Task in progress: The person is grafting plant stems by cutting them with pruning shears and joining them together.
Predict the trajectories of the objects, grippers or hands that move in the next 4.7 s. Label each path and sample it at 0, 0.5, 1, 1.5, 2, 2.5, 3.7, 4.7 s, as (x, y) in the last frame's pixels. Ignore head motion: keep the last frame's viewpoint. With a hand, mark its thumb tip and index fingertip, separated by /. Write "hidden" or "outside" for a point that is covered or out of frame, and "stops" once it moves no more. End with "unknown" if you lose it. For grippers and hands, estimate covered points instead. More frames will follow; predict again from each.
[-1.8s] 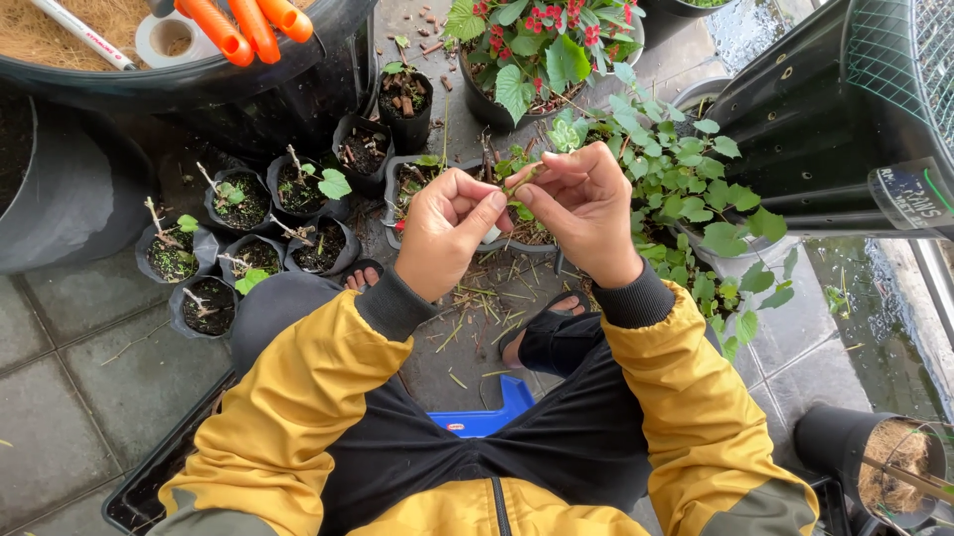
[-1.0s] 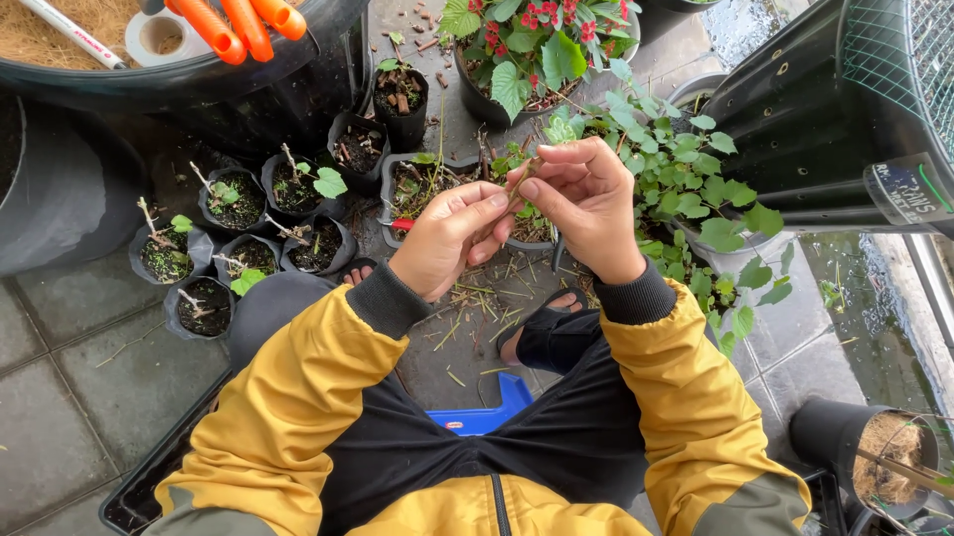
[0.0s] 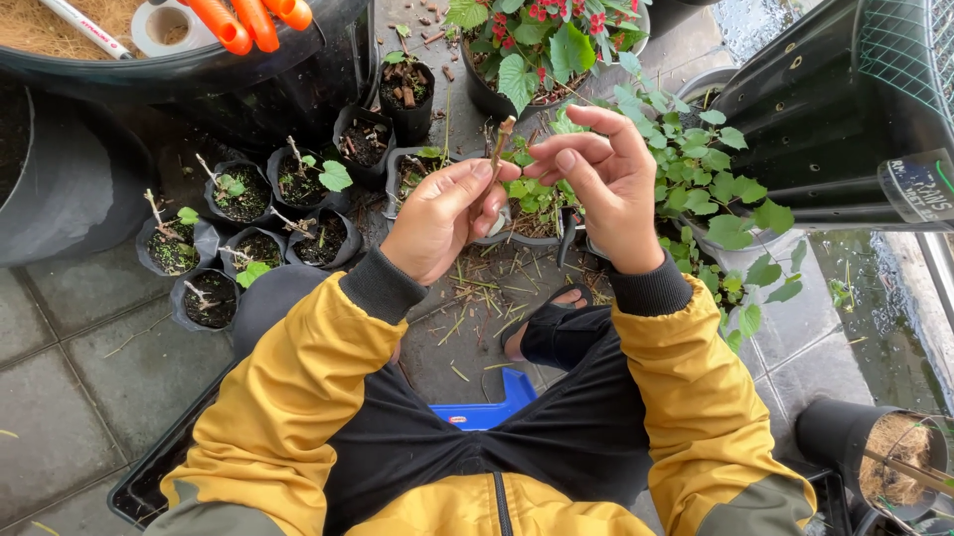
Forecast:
brown plant stem cutting: (496, 153) (435, 106) (427, 95) (444, 90) (470, 102) (487, 135) (515, 186) (517, 185)
small white grafting tape roll: (496, 223) (496, 223) (496, 223) (486, 217) (476, 212) (519, 112) (525, 153) (517, 157)
left hand: (488, 166)/(515, 173) (429, 120)/(463, 131) (415, 118)/(455, 130) (431, 112)/(470, 107) (452, 122)/(480, 111) (463, 150)/(488, 132) (496, 192)/(517, 173) (502, 192)/(532, 195)
right hand: (565, 154)/(573, 109) (516, 167)/(517, 150) (480, 204)/(476, 202) (480, 230)/(471, 214) (472, 219)/(481, 206) (506, 138)/(497, 109) (522, 186)/(523, 173) (513, 187)/(511, 176)

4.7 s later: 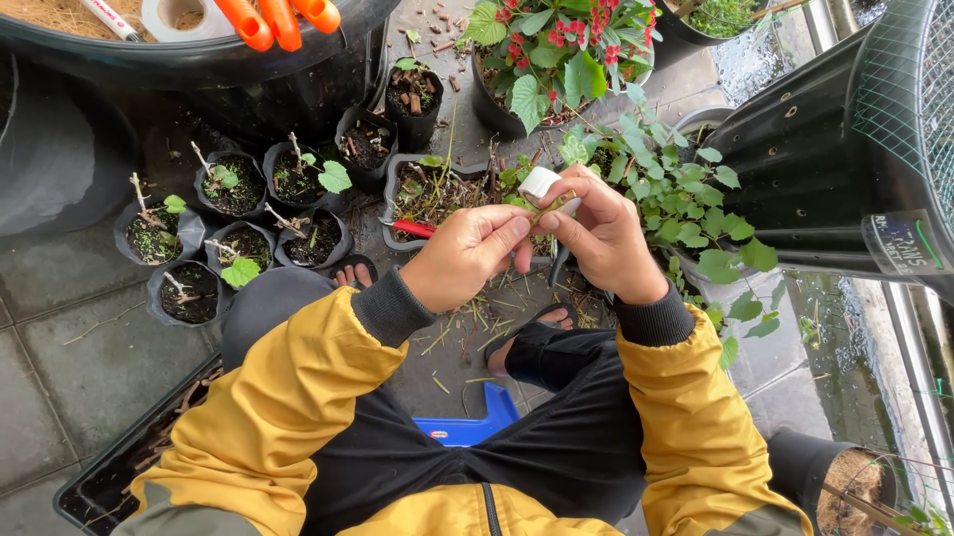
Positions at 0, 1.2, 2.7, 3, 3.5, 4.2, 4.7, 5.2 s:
brown plant stem cutting: (540, 214) (508, 162) (501, 170) (504, 174) (506, 179) (499, 178) (529, 175) (547, 181)
small white grafting tape roll: (544, 188) (556, 197) (551, 215) (553, 222) (551, 224) (550, 229) (564, 221) (574, 211)
left hand: (523, 219)/(552, 225) (497, 178)/(522, 179) (518, 206)/(515, 175) (518, 212)/(521, 178) (521, 215)/(525, 182) (517, 218)/(520, 186) (511, 206)/(533, 171) (520, 213)/(528, 163)
right hand: (539, 217)/(536, 206) (570, 218)/(579, 149) (561, 226)/(564, 187) (566, 230)/(566, 206) (563, 235)/(560, 208) (536, 226)/(530, 219) (534, 211)/(534, 206) (542, 193)/(545, 198)

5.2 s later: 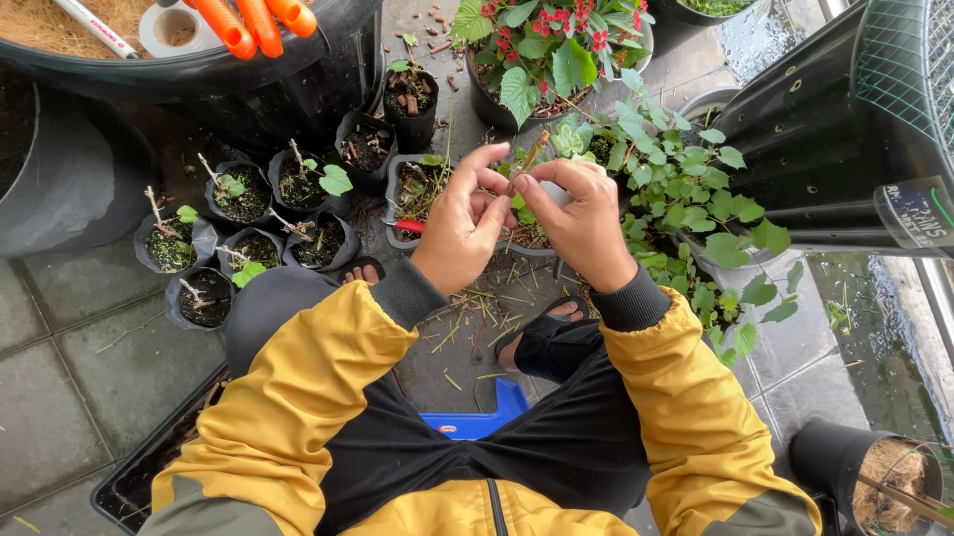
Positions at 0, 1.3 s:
left hand: (501, 199)/(505, 149) (503, 181)/(516, 178)

